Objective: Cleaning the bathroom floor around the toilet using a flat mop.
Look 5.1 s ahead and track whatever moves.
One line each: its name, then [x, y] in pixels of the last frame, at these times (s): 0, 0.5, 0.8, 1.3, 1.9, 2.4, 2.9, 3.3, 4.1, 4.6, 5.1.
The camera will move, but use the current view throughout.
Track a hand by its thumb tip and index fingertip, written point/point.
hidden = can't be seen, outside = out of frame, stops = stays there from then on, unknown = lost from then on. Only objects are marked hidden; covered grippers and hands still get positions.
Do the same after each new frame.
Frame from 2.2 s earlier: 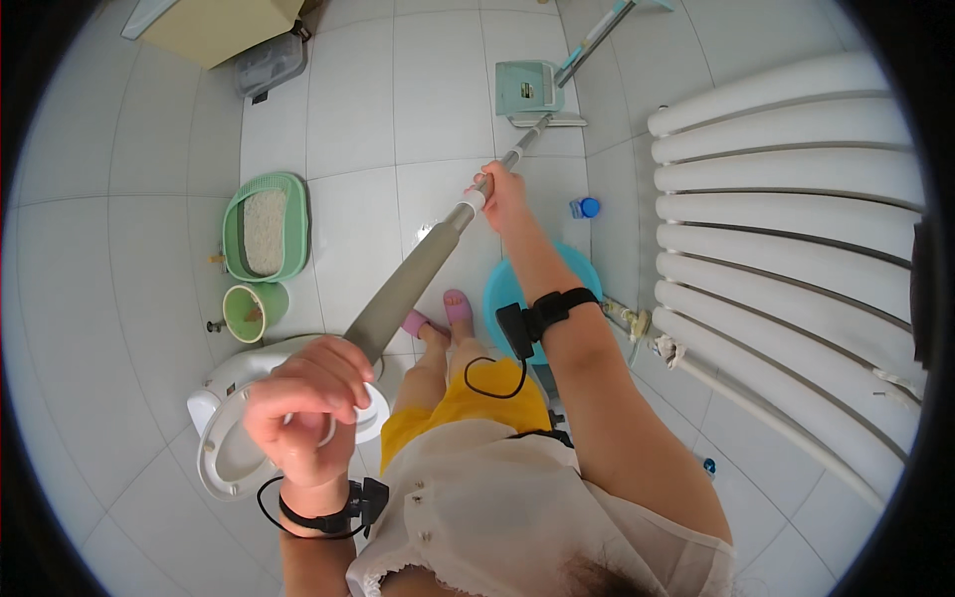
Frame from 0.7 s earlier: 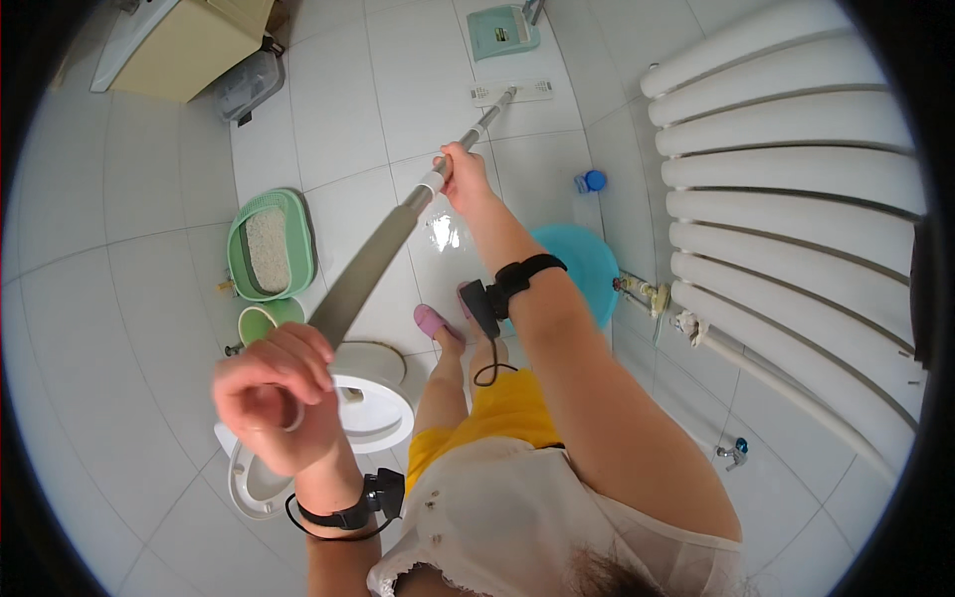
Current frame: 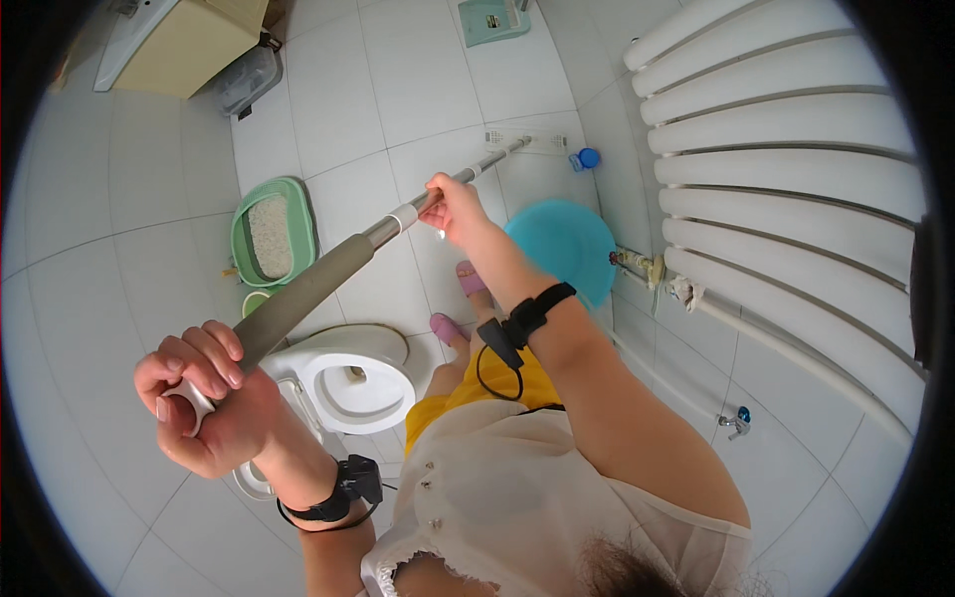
flat mop with metal pole: [415, 207] [388, 305] [467, 290] [355, 377] [337, 402] [354, 496] [321, 473] [323, 478] [384, 512] [391, 510] [385, 546]
left hand: [172, 408]/[179, 368] [155, 493]/[161, 475] [257, 474]/[279, 456] [206, 581]/[209, 563] [308, 595]/[295, 589] outside outside outside outside outside outside
right hand: [435, 177]/[434, 186] [411, 245]/[413, 251] [488, 223]/[488, 224] [383, 280]/[380, 288] [349, 314]/[353, 315] [361, 419]/[361, 417] [310, 408]/[313, 406] [319, 419]/[321, 419] [384, 430]/[386, 430] [396, 426]/[397, 426] [388, 480]/[392, 484]

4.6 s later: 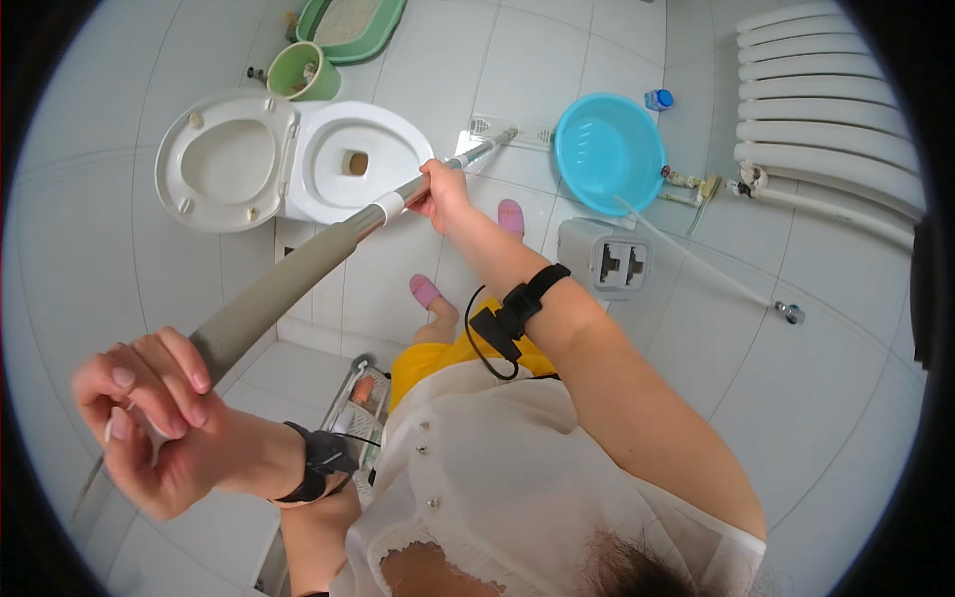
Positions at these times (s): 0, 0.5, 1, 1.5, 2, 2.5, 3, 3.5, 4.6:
flat mop with metal pole: [406, 194] [322, 317] [454, 307] [354, 383] [309, 427] [280, 412] [254, 453] [230, 433] [217, 436]
left hand: [121, 421]/[116, 371] [133, 492]/[122, 468] [274, 501]/[287, 486] outside outside [344, 575]/[337, 570] outside/[262, 596] [244, 581]/[242, 568] [212, 584]/[222, 567]
right hand: [425, 163]/[421, 170] [362, 248]/[361, 260] [480, 230]/[475, 240] [367, 295]/[363, 310] [322, 337]/[319, 354] [285, 350]/[291, 350] [272, 392]/[277, 393] [246, 372]/[250, 373] [233, 372]/[237, 374]

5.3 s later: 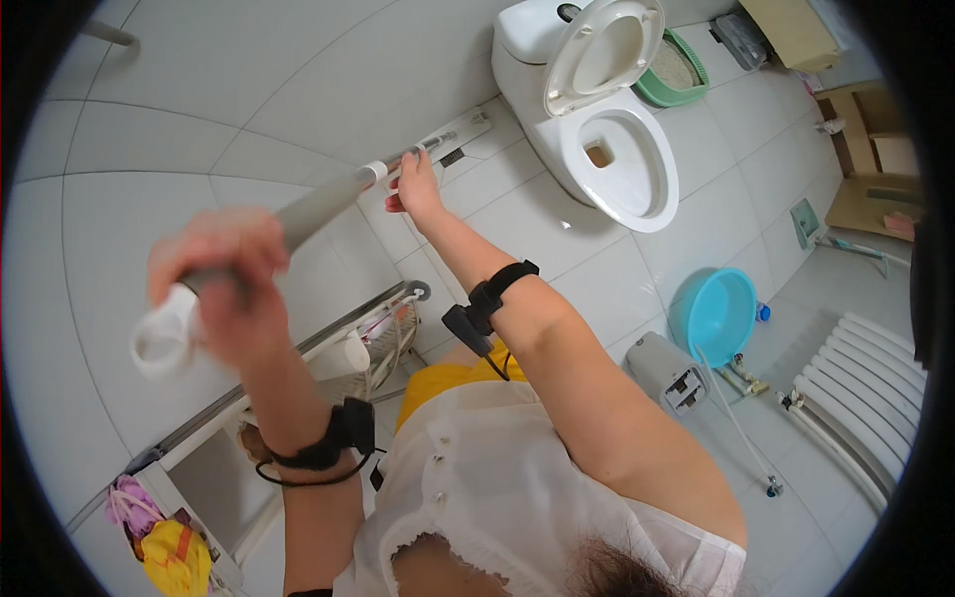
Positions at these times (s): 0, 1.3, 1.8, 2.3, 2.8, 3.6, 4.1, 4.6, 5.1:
flat mop with metal pole: [379, 170] [818, 381] [772, 530] [763, 522] [764, 520] [747, 485] [748, 544] [753, 495] [743, 479]
left hand: [217, 254]/[247, 237] [666, 229]/[660, 217] [669, 328]/[665, 318] [686, 397]/[682, 393] [689, 426]/[692, 410] [659, 395]/[657, 385] [691, 450]/[698, 415] [682, 414]/[683, 393] [672, 381]/[668, 376]
right hand: [396, 165]/[399, 160] [846, 363]/[830, 356] [797, 563]/[788, 552] [778, 537]/[770, 536] [776, 542]/[772, 536] [757, 485]/[749, 485] [774, 579]/[761, 578] [763, 494]/[757, 495] [750, 467]/[742, 467]

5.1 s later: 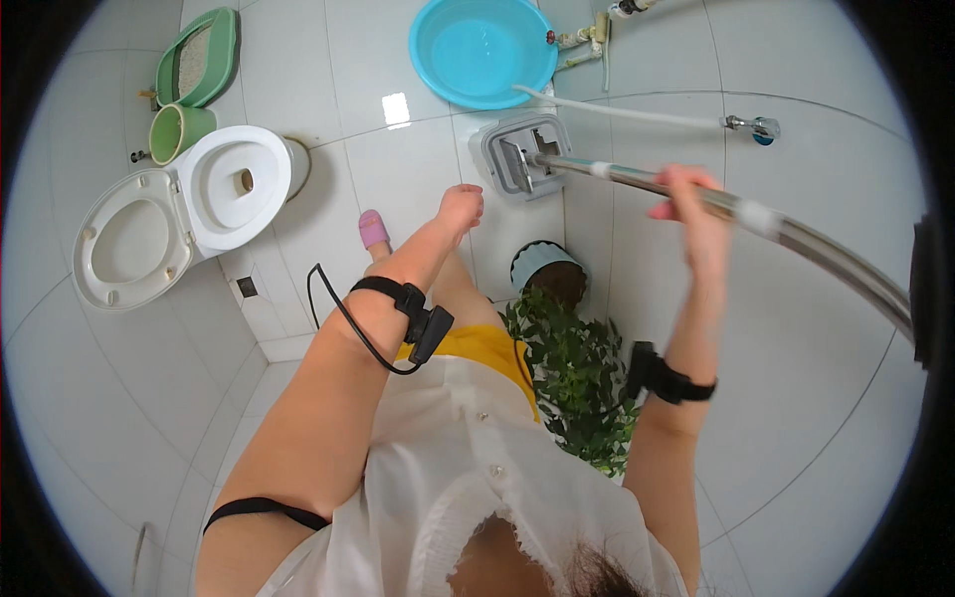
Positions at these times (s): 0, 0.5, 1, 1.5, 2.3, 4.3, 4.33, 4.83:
flat mop with metal pole: [686, 194] [668, 204] [704, 197] [704, 194] [808, 258] [682, 220] [680, 212] [808, 262]
left hand: [482, 195]/[483, 188] [477, 195]/[482, 186] [485, 192]/[488, 185] [503, 197]/[489, 179] [622, 201]/[592, 160] [526, 197]/[517, 182] [522, 196]/[512, 181] [585, 188]/[550, 159]
right hand: [673, 168]/[667, 177] [598, 158]/[595, 165] [709, 171]/[701, 179] [719, 170]/[704, 179] [893, 263]/[871, 269] [604, 163]/[600, 175] [612, 162]/[608, 173] [904, 293]/[876, 292]

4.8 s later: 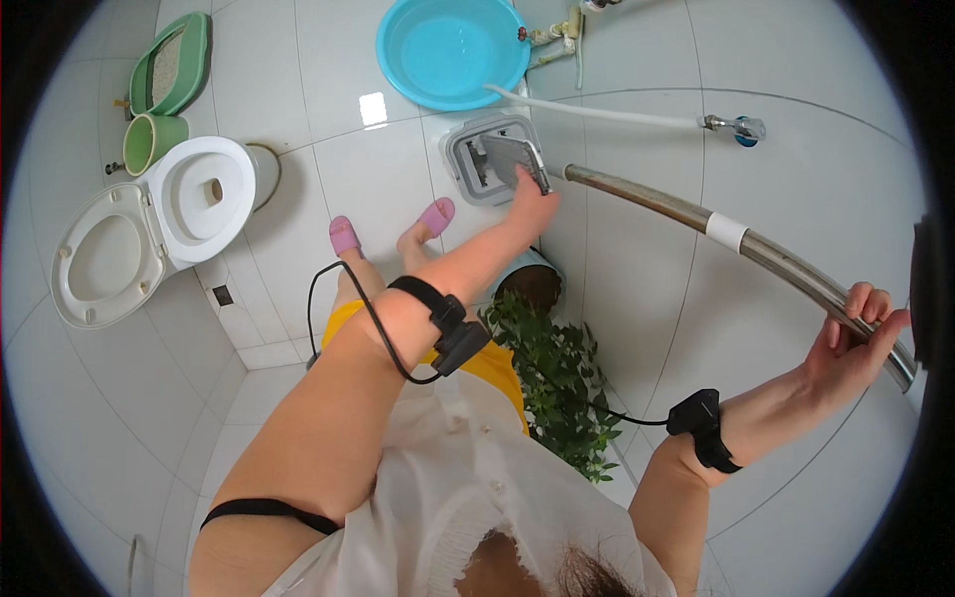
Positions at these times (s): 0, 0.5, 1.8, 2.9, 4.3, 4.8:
flat mop with metal pole: [791, 269] [782, 236] [755, 161] stops
blue plastic basin: [452, 49] [452, 49] [452, 49] [452, 49] [302, 77] [275, 112]
left hand: [555, 192]/[519, 162] [574, 198]/[555, 166] [502, 145]/[500, 140] [375, 82]/[370, 85] [233, 169]/[235, 167] [263, 216]/[274, 215]
right hand: [896, 312]/[864, 309] [883, 259]/[852, 266] [573, 161]/[563, 163] [548, 110]/[542, 122] [400, 26]/[409, 30] [239, 70]/[257, 52]

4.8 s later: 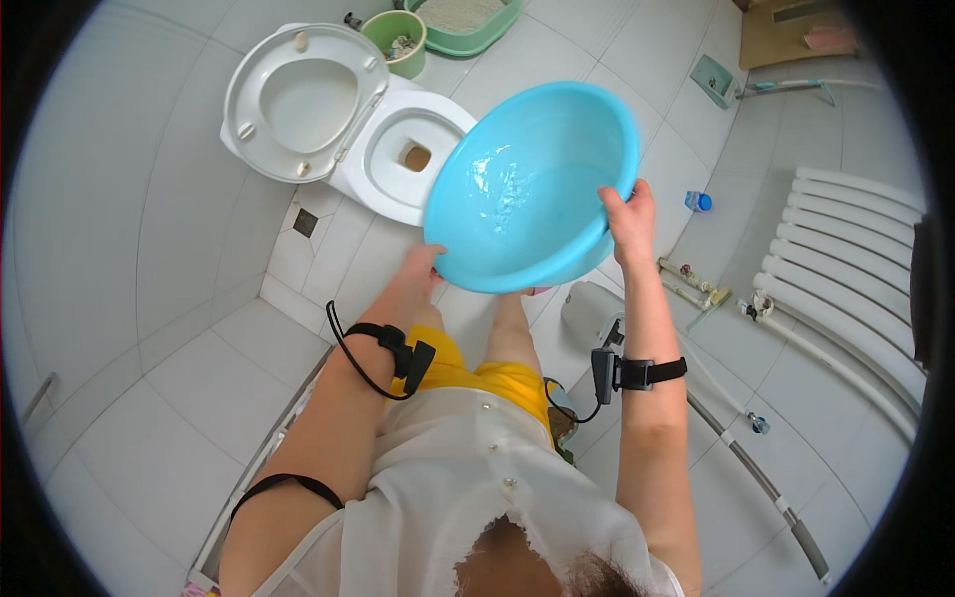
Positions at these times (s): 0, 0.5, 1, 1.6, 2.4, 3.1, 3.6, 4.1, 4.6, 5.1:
blue plastic basin: [531, 188] [482, 167] [468, 163] [505, 207] [445, 361] [402, 448] [392, 464] [409, 453] [411, 449] [414, 465]
left hand: [443, 242]/[443, 243] [418, 249]/[419, 251] [407, 254]/[412, 255] [397, 213]/[395, 211] [472, 308]/[467, 296] [429, 404]/[434, 388] [423, 433]/[427, 420] unknown
right hand: [601, 185]/[613, 183] [471, 132]/[485, 127] [384, 162]/[398, 121] [570, 281]/[576, 274] [420, 427]/[420, 419] [386, 454]/[383, 457] [383, 457]/[385, 462] [387, 456]/[389, 459] [389, 461]/[393, 466] [396, 465]/[402, 473]

